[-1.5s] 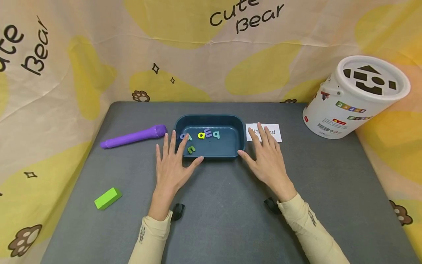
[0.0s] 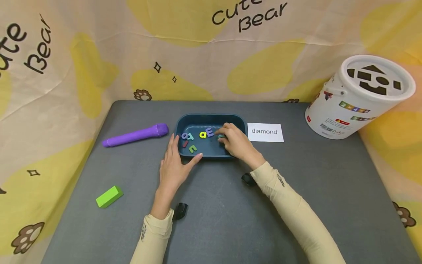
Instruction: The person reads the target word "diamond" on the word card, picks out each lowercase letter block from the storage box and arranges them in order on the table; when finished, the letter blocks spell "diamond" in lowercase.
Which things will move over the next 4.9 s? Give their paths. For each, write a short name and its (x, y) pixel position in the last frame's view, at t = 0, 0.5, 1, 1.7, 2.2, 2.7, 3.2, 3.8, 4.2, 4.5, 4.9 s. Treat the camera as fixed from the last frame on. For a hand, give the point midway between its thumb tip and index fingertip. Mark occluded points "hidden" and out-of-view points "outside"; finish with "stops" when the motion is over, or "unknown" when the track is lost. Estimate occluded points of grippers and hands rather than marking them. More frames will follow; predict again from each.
teal letter d: (221, 137) (250, 138) (266, 148) (257, 154) (254, 153) stops
red letter i: (185, 144) (185, 144) (185, 144) (185, 144) (185, 144) (185, 144) (185, 144) (185, 144) (188, 145) (196, 145) (204, 145)
right hand: (215, 137) (242, 138) (257, 149) (252, 155) (250, 153) (250, 145) (218, 141) (183, 145) (186, 144) (191, 146) (200, 144)

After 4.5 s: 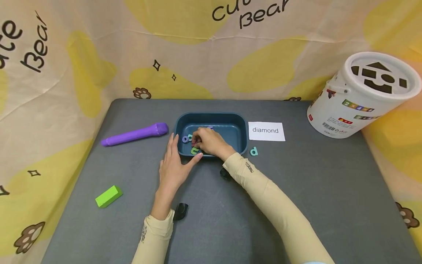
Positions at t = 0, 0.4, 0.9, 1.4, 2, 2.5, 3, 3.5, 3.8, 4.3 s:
red letter i: (196, 144) (204, 144) (226, 136) (260, 140) (261, 152) stops
right hand: (191, 145) (200, 143) (221, 139) (256, 140) (258, 150) (256, 143) (232, 131) (200, 135) (199, 135) (204, 139)

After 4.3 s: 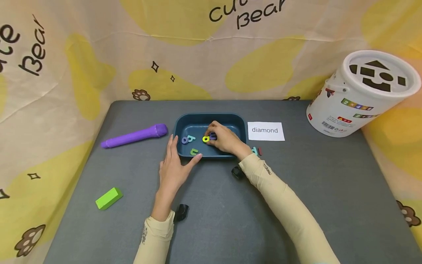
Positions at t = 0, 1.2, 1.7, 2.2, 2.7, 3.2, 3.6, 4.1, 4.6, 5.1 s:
yellow letter a: (206, 139) (268, 147) (267, 150) stops
purple letter m: (213, 136) (213, 136) (213, 136) (213, 136) (213, 136) (213, 136) (211, 140) (211, 140) (226, 137) (258, 133)
right hand: (203, 140) (268, 147) (266, 152) (248, 138) (211, 140) (206, 138) (208, 140) (207, 142) (221, 139) (254, 135)

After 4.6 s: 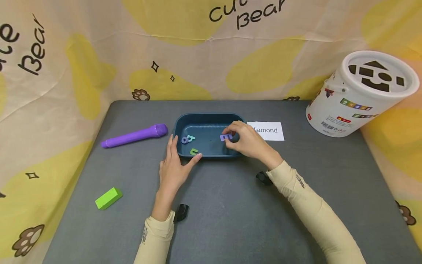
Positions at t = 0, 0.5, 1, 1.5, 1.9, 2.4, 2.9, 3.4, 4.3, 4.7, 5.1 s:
purple letter m: (226, 137) (258, 133) (278, 142) (278, 149) stops
purple letter o: (185, 140) (185, 140) (185, 140) (185, 140) (185, 140) (185, 140) (185, 140) (185, 140) (195, 142) (203, 138) (227, 134)
right hand: (221, 139) (254, 135) (274, 144) (275, 149) (275, 151) (261, 140) (214, 142) (190, 143) (191, 144) (199, 140) (221, 137)

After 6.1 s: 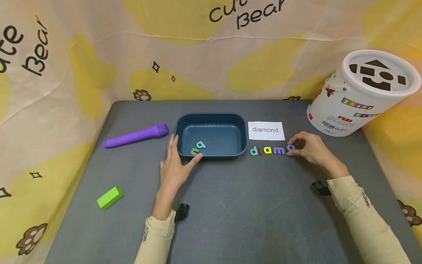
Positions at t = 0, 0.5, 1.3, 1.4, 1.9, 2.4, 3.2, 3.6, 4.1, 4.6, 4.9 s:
green letter n: (194, 151) (194, 151) (194, 151) (194, 151) (194, 151) (194, 151) (218, 128) (248, 125) (283, 127) (300, 138) (299, 149)
right hand: (285, 150) (282, 150) (212, 145) (206, 146) (193, 150) (191, 152) (212, 130) (242, 124) (274, 128) (294, 138) (296, 147)

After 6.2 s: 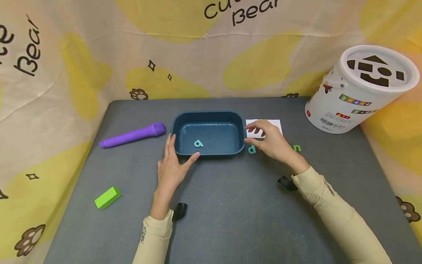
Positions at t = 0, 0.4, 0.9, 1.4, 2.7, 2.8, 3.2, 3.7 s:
teal letter d: (198, 144) (198, 144) (198, 144) (199, 144) (266, 122) (274, 120) (301, 128) (307, 146)
right hand: (244, 135) (213, 141) (195, 144) (195, 146) (259, 122) (267, 120) (297, 127) (305, 142)

